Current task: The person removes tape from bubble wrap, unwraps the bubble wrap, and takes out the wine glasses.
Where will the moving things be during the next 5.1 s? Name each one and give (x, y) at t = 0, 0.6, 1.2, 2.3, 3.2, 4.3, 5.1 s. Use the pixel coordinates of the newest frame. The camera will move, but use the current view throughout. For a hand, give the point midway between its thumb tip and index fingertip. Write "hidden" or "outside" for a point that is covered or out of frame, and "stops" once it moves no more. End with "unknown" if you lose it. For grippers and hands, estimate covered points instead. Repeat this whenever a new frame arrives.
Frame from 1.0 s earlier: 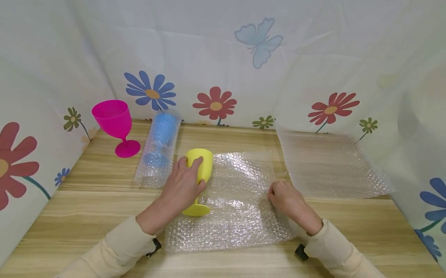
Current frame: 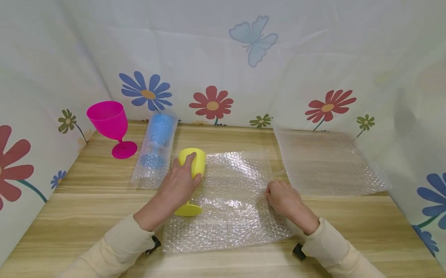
yellow plastic wine glass: (191, 175) (189, 175) (192, 175) (194, 180) (190, 185) (187, 196) (182, 201)
left hand: (194, 163) (192, 163) (193, 163) (192, 167) (187, 173) (183, 188) (180, 197)

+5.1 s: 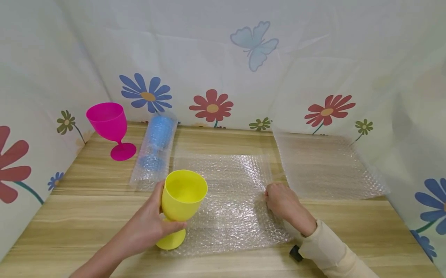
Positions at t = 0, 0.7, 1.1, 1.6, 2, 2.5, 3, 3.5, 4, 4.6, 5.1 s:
yellow plastic wine glass: (181, 204) (174, 208) (169, 209) (159, 200) (143, 187) (110, 164) (82, 144) (76, 139) (79, 144) (90, 153) (93, 157)
left hand: (179, 200) (172, 204) (168, 204) (161, 196) (150, 186) (125, 166) (98, 143) (87, 135) (83, 138) (93, 149) (97, 153)

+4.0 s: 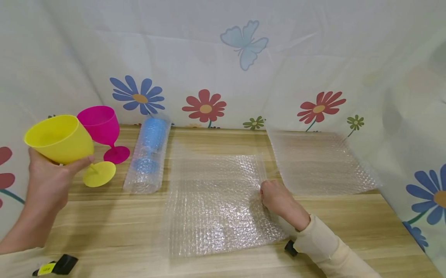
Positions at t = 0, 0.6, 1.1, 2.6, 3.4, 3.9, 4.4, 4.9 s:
yellow plastic wine glass: (70, 148) (81, 158) (85, 161) (90, 161) stops
clear bubble wrap sheet: (220, 202) (219, 202) (219, 203) (219, 203) (236, 185) (266, 164) (299, 141) (327, 143)
left hand: (74, 143) (84, 153) (88, 157) stops
right hand: (262, 194) (261, 195) (261, 194) (258, 192) (275, 168) (302, 146) (335, 130) (354, 134)

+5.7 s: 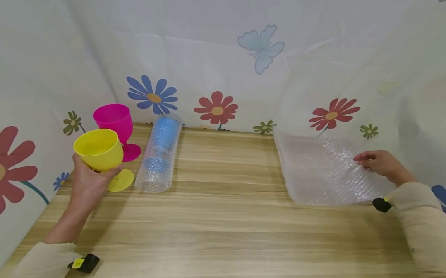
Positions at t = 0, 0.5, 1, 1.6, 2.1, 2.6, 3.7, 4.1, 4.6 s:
left hand: (106, 155) (105, 155) (105, 155) (105, 155) (105, 155) (82, 150) (136, 159) (159, 156) (161, 152)
right hand: (349, 161) (343, 167) (340, 171) (338, 172) (339, 172) (338, 172) (339, 173) (339, 172) (338, 168)

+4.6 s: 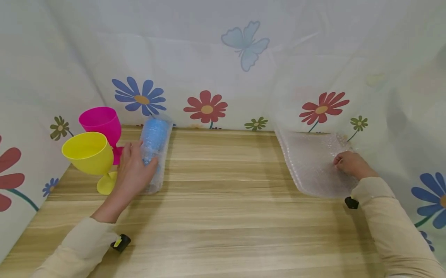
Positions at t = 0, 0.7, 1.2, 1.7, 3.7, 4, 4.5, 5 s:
blue wine glass in bubble wrap: (151, 154) (152, 155) (161, 161) (184, 175) (213, 184) stops
left hand: (147, 149) (149, 154) (159, 163) (181, 176) (212, 190) stops

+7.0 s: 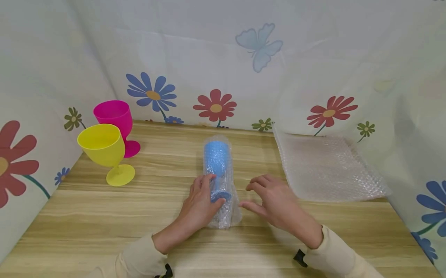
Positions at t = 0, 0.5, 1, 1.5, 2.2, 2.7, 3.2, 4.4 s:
right hand: (238, 196) (230, 197) (231, 194) (225, 189) (224, 186) (226, 183) stops

